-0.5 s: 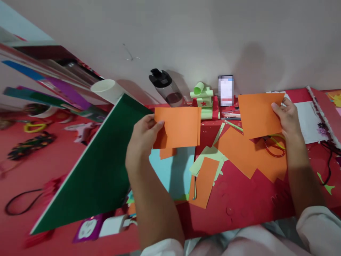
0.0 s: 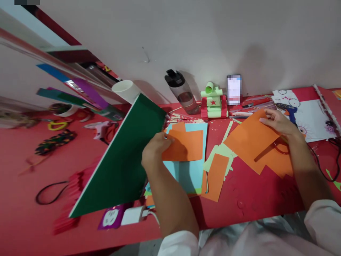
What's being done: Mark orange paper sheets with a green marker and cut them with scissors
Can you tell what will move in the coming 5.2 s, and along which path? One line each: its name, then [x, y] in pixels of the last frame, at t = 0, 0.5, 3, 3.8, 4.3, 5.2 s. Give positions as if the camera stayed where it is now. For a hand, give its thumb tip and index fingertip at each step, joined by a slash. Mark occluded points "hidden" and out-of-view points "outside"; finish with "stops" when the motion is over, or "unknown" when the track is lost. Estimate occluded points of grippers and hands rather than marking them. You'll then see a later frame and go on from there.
orange paper rectangle: [253, 135] [249, 139] [242, 142] [227, 132] [231, 130] [250, 146]
orange paper sheet: [250, 159] [250, 159] [260, 150] [280, 144] [278, 152] [285, 148]
orange paper sheet: [279, 160] [279, 160] [279, 160] [279, 167] [283, 171] hidden
left hand: [177, 137]/[169, 140] [199, 125]/[194, 124] [232, 140]/[231, 139] [219, 125]/[216, 123] [221, 124]/[218, 122] [214, 163]/[219, 152]
right hand: [257, 122]/[258, 117] [251, 126]/[247, 122] [244, 116]/[242, 112] [292, 139]/[287, 125] [275, 138]/[278, 122] [255, 138]/[253, 124]

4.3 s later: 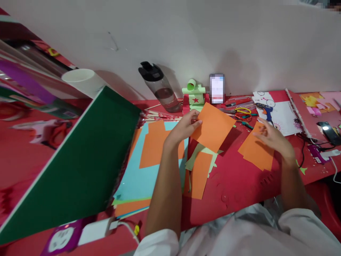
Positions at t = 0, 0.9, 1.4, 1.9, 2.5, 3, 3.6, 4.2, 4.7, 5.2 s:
orange paper rectangle: [214, 127] [233, 143] stops
bunch of orange paper rectangles: [156, 149] [156, 149] [156, 149] [156, 149] [156, 149] [165, 148] [166, 149] [151, 157] [157, 153] [166, 150]
narrow orange paper strip: [199, 175] [199, 175] [201, 174] [196, 148] [205, 132] [199, 132] [199, 132] [176, 129] hidden hidden
left hand: [204, 121]/[201, 120] [196, 162]/[202, 151] [198, 160]/[198, 155] [197, 138]/[188, 133] [174, 143]/[176, 133] [174, 143]/[174, 134] [173, 142]/[176, 135] [151, 148]/[160, 144] [160, 141]/[165, 138] [174, 134]/[174, 128]
right hand: [254, 134]/[257, 120] [237, 135]/[236, 122] [219, 162]/[211, 144] [202, 145]/[205, 145] [207, 127]/[210, 125] [201, 126]/[204, 124] [201, 126]/[204, 124] [182, 123]/[183, 120] [176, 124]/[178, 121] [190, 154]/[186, 149]

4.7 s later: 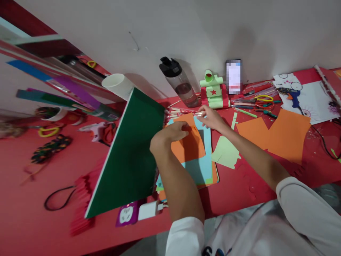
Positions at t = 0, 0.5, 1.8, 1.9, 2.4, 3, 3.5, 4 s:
bunch of orange paper rectangles: [188, 144] [201, 141] stops
stack of colored paper with light blue top sheet: [197, 169] [197, 169] [197, 169] [197, 169] [199, 167] [197, 166] [195, 167] [188, 170]
left hand: [186, 134]/[189, 131] [197, 127]/[195, 121] [210, 165]/[209, 148] [211, 165]/[210, 147] [203, 167]/[209, 155] [209, 165]/[209, 155] [207, 163]/[208, 150] [201, 160]/[205, 148]
right hand: [198, 117]/[198, 114] [214, 145]/[210, 141] [213, 149]/[210, 146] [213, 148]/[210, 146] [213, 148]/[211, 145] [212, 151]/[209, 144] [210, 151]/[211, 144] [213, 148]/[214, 142]

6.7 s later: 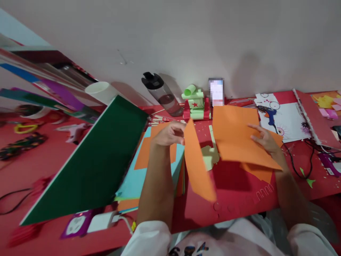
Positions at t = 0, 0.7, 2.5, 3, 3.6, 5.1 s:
orange paper rectangle: [197, 160] [206, 146] [214, 141] [214, 145] [214, 145] [221, 135]
large orange paper sheet: [241, 137] [228, 168] [215, 168] [215, 169] [215, 168] [219, 159]
left hand: [189, 141]/[186, 139] [204, 132]/[196, 132] [204, 128]/[205, 119] [205, 130]/[208, 126] [205, 129]/[208, 126] [214, 132]/[214, 125]
right hand: [249, 136]/[246, 126] [234, 151]/[229, 137] [219, 132]/[208, 126] [215, 130]/[206, 128] [217, 130]/[210, 127] [220, 122]/[224, 124]

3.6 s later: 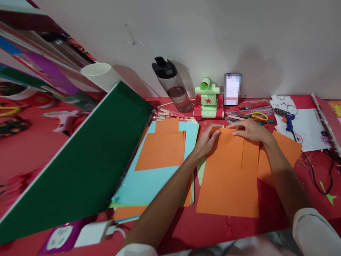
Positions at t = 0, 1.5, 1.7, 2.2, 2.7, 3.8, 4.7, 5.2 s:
orange paper rectangle: [228, 148] [237, 138] [237, 139] [237, 141] [236, 144] [235, 145] [234, 148] [234, 142]
large orange paper sheet: [230, 174] [234, 164] [234, 165] [233, 167] [234, 171] [232, 174] [230, 175] [233, 170]
left hand: [220, 130]/[222, 127] [231, 135]/[229, 126] [231, 135]/[231, 126] [234, 137]/[235, 127] [236, 139]/[236, 128] [229, 132]/[227, 129] [231, 133]/[227, 123] [232, 135]/[232, 127]
right hand: [233, 132]/[225, 128] [238, 123]/[240, 126] [237, 125]/[235, 124] [235, 128]/[228, 117] [232, 130]/[229, 128] [228, 130]/[229, 133] [229, 131]/[226, 133] [233, 130]/[228, 122]

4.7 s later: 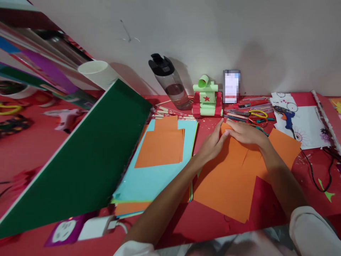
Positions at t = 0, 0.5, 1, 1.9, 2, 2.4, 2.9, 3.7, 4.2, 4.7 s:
orange paper rectangle: [232, 146] [233, 140] [230, 145] [226, 142] [226, 143] [224, 146] [223, 151] stops
left hand: [229, 132]/[225, 121] [231, 133]/[231, 125] [229, 132]/[229, 126] [221, 128]/[218, 116] [220, 129]/[220, 120] [216, 131]/[218, 127] [207, 138]/[214, 132] [210, 142]/[221, 139] [220, 140]/[223, 138] [220, 141]/[225, 136]
right hand: [227, 129]/[225, 131] [232, 128]/[227, 120] [229, 131]/[231, 133] [236, 127]/[228, 125] [236, 128]/[228, 125] [233, 129]/[225, 128] [230, 131]/[223, 132] [227, 133]/[223, 135] [241, 121]/[238, 119] [240, 123]/[231, 117]

